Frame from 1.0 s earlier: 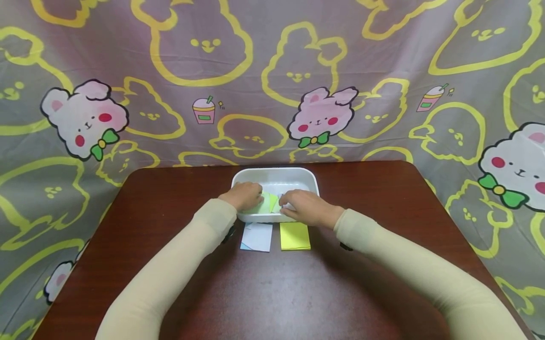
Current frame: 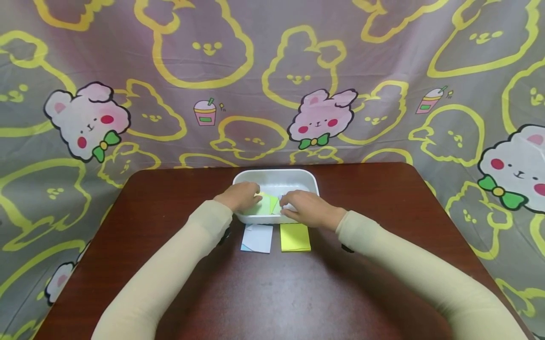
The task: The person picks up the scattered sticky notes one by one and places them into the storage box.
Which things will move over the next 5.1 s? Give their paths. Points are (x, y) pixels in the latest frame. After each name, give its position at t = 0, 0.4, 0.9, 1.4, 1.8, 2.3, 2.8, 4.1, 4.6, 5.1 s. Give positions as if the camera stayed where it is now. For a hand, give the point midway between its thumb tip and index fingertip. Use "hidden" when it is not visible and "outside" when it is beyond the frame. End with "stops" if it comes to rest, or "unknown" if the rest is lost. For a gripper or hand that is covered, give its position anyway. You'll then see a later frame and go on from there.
left hand: (260, 197) (261, 191) (263, 188) (265, 190) (265, 193) (265, 199) (265, 205) (266, 223) (271, 230) (274, 240)
right hand: (280, 210) (280, 209) (280, 209) (281, 213) (282, 216) (284, 219) (287, 224) (290, 237) (292, 239) (294, 242)

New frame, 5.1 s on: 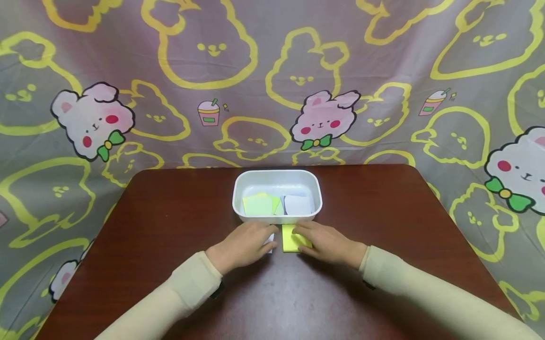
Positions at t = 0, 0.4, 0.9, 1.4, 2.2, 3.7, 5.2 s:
yellow sticky note pad: (296, 238) (297, 238) (298, 240) (299, 241) (301, 244) (307, 243) (311, 235)
right hand: (296, 242) (296, 242) (297, 247) (299, 244) (298, 241) (303, 233) (309, 223)

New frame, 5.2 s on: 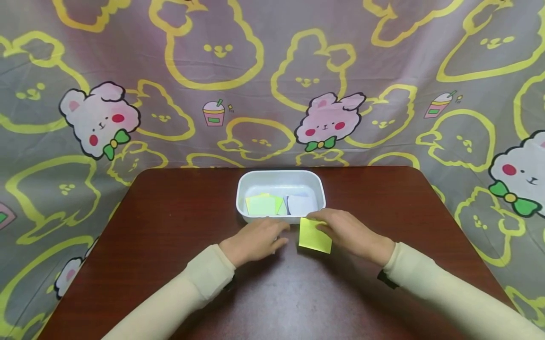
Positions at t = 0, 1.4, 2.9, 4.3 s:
yellow sticky note pad: (315, 236) (313, 214) (307, 196) (302, 200)
left hand: (287, 235) (289, 223) (288, 209) (283, 208)
right hand: (312, 225) (311, 204) (304, 187) (300, 191)

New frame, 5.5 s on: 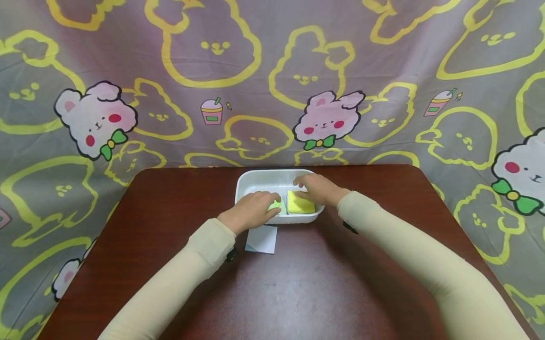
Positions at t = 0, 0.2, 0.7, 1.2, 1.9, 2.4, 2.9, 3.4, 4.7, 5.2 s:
left hand: (279, 206) (280, 206) (277, 205) (277, 204) (274, 210) (272, 214) (272, 221) (272, 230) (265, 236) (262, 236)
right hand: (294, 190) (294, 190) (290, 191) (288, 196) (291, 206) (291, 213) (290, 223) (289, 233) (286, 246) (284, 248)

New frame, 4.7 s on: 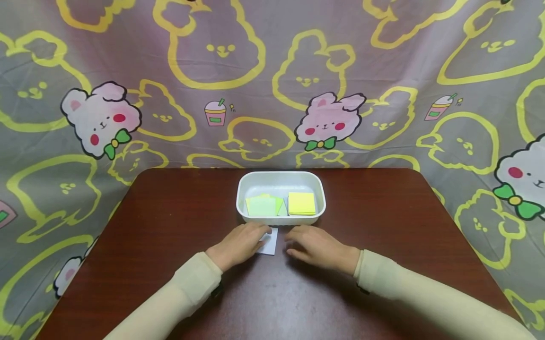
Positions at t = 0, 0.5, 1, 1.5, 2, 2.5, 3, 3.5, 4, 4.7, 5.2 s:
left hand: (266, 237) (263, 236) (262, 238) (263, 246) (264, 244) (261, 244) (260, 246) (261, 236) (265, 235) (265, 228) (263, 222)
right hand: (286, 247) (285, 248) (284, 249) (284, 248) (284, 249) (284, 249) (278, 248) (276, 249) stops

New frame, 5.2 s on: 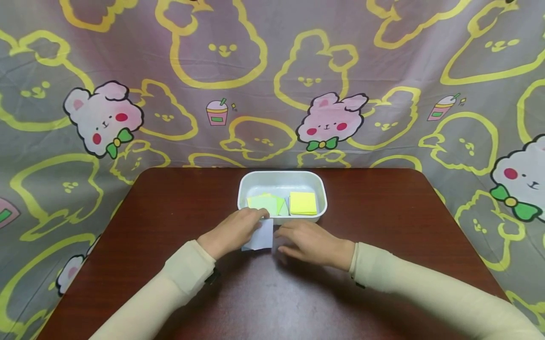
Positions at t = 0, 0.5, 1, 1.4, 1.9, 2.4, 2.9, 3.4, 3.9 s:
pale lavender sticky note pad: (259, 234) (258, 230) (256, 223) (257, 219) (258, 212) (260, 207) (262, 202) (265, 197) (266, 194)
left hand: (264, 222) (262, 217) (259, 210) (260, 205) (262, 198) (263, 193) (266, 189) (268, 184) (269, 181)
right hand: (277, 245) (277, 242) (277, 235) (277, 232) (278, 229) (280, 225) (283, 219) (286, 215) (287, 212)

